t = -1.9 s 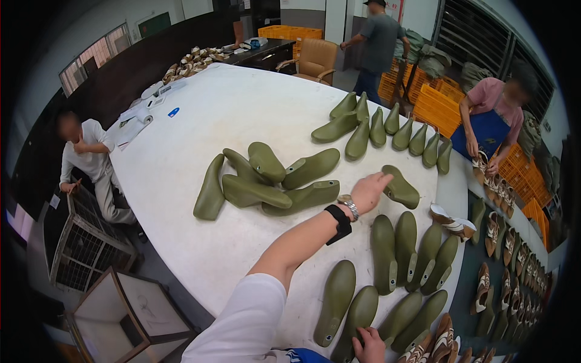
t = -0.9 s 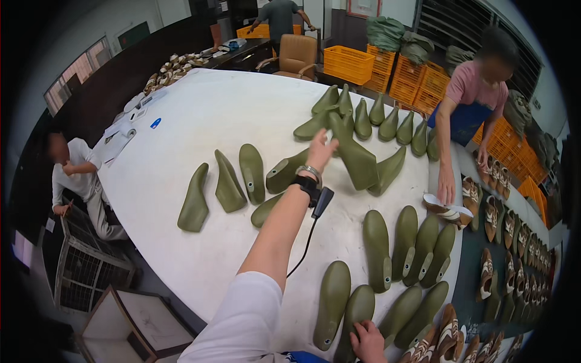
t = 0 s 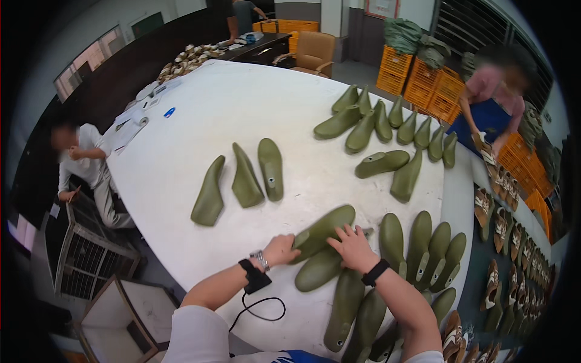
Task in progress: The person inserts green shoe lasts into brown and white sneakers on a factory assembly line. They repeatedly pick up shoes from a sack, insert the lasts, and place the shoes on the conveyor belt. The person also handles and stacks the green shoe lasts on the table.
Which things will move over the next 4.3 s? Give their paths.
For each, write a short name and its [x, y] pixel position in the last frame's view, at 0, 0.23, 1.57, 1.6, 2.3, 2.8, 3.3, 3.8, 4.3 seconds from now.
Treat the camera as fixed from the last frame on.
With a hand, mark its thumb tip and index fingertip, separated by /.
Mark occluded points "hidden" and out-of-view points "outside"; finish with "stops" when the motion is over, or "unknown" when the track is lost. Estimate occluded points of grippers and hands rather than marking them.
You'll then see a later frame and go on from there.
green shoe last: [209, 194] [209, 194] [209, 194] [209, 194] [209, 194] [214, 184] [257, 307] [309, 362] outside
green shoe last: [245, 179] [245, 179] [291, 166] [298, 165] [334, 256] [410, 326] stops
green shoe last: [271, 169] [271, 169] [318, 163] [324, 163] [352, 266] [428, 340] stops
green shoe last: [323, 232] [299, 243] [361, 228] stops
green shoe last: [325, 266] [330, 266] [380, 241] [381, 240] [393, 253] stops
brown and white sneaker: hidden hidden hidden hidden hidden outside outside [445, 360] outside
left hand: [300, 244]/[291, 236] [277, 264]/[266, 257] [332, 171]/[309, 153] [338, 173]/[317, 154] [313, 248]/[315, 228] [216, 210]/[204, 182] [234, 306]/[245, 302] [305, 338]/[302, 320] outside
right hand: [348, 260]/[339, 241] [342, 274]/[345, 247] [380, 257]/[395, 245] [379, 257]/[394, 245] [376, 264]/[389, 247] outside outside outside outside

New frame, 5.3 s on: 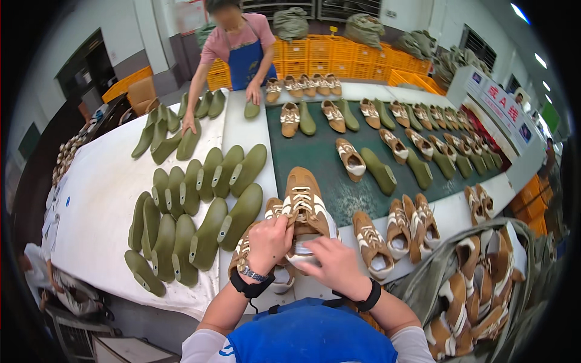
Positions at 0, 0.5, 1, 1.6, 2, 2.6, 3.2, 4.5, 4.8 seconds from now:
green shoe last: [241, 216] [243, 213] [265, 185] [317, 176] [325, 176] stops
brown and white sneaker: [307, 213] [331, 202] [363, 217] [374, 185] [300, 159] [305, 164] stops
brown and white sneaker: [490, 322] [490, 322] [490, 322] [490, 322] [490, 322] [490, 322] [490, 322] [506, 306] [513, 315]
left hand: [291, 226]/[284, 226] [235, 239]/[225, 229] [253, 191]/[247, 183] [312, 195]/[309, 181] [291, 246]/[284, 232] [261, 267]/[260, 254] [369, 326]/[402, 313] [422, 318]/[446, 309] [416, 324]/[432, 314]
right hand: [305, 260]/[312, 248] [338, 225]/[340, 218] [366, 251]/[372, 243] [376, 221]/[382, 213] [302, 175]/[303, 171] [376, 256]/[377, 244] [464, 351]/[484, 349] [512, 282]/[512, 283] [493, 225]/[506, 212]

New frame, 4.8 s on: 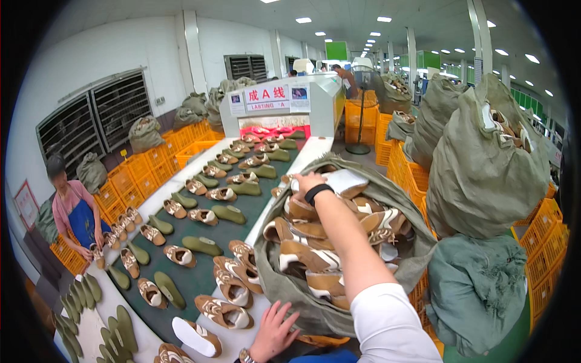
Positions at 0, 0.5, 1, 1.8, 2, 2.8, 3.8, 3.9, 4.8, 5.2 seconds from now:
brown and white sneaker: [334, 184] [302, 165] [171, 279] [101, 302] [101, 302] [127, 298] [121, 282] [119, 283] [94, 320] [94, 320]
brown and white sneaker: [177, 358] [177, 358] [177, 358] [177, 358] [177, 358] [177, 358] [177, 358] [177, 358] [177, 358] [161, 344]
left hand: [297, 329]/[297, 313] [264, 321]/[258, 303] [186, 321]/[182, 313] [140, 335]/[129, 330] [135, 353]/[124, 343] outside outside outside outside outside/[154, 355]
right hand: [295, 199]/[298, 177] [284, 184]/[287, 150] [229, 327]/[213, 314] [226, 351]/[219, 343] [219, 348]/[213, 342] [143, 299]/[143, 299] [124, 281]/[122, 284] [120, 280]/[118, 282] [186, 347]/[178, 337] [205, 357]/[201, 336]

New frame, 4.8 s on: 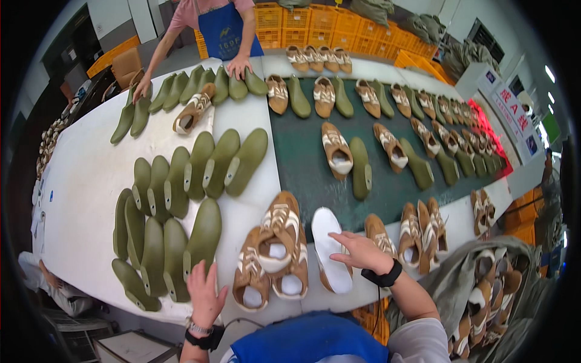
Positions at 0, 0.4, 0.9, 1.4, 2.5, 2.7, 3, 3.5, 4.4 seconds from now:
green shoe last: [246, 162] [246, 162] [246, 162] [246, 162] [246, 162] [246, 162] [246, 162] [246, 162] [280, 162]
brown and white sneaker: [331, 250] [315, 247] [318, 256] [315, 235] [330, 250] [334, 258] [337, 257] [303, 261] [354, 268]
brown and white sneaker: [279, 231] [287, 221] [237, 280] [241, 276] stops
left hand: [227, 290]/[215, 266] [283, 260]/[275, 236] [267, 303]/[260, 294] [328, 279]/[314, 249] [326, 272]/[326, 265] [317, 268]/[315, 258] [328, 282]/[343, 272] [300, 267]/[307, 256] [282, 173]/[266, 163]
right hand: [329, 260]/[326, 239] [319, 272]/[334, 246] [343, 278]/[348, 254] [356, 287]/[356, 260] [350, 274]/[342, 271] [349, 285]/[341, 288] [360, 269]/[368, 255] [323, 298]/[322, 284] [356, 299]/[358, 286]

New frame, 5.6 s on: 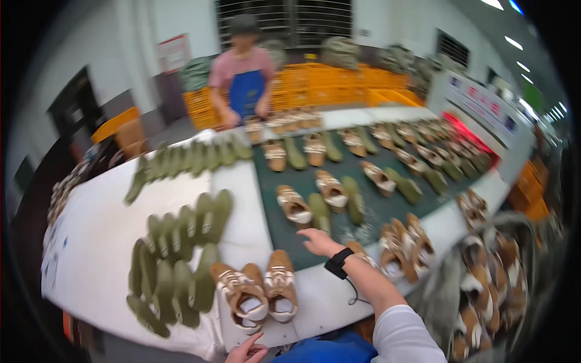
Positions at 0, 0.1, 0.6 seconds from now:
left hand: [263, 354]/[261, 336] [280, 344]/[286, 329] [373, 353]/[394, 335]
right hand: [307, 243]/[298, 233] [328, 268]/[322, 258] [451, 335]/[467, 324]

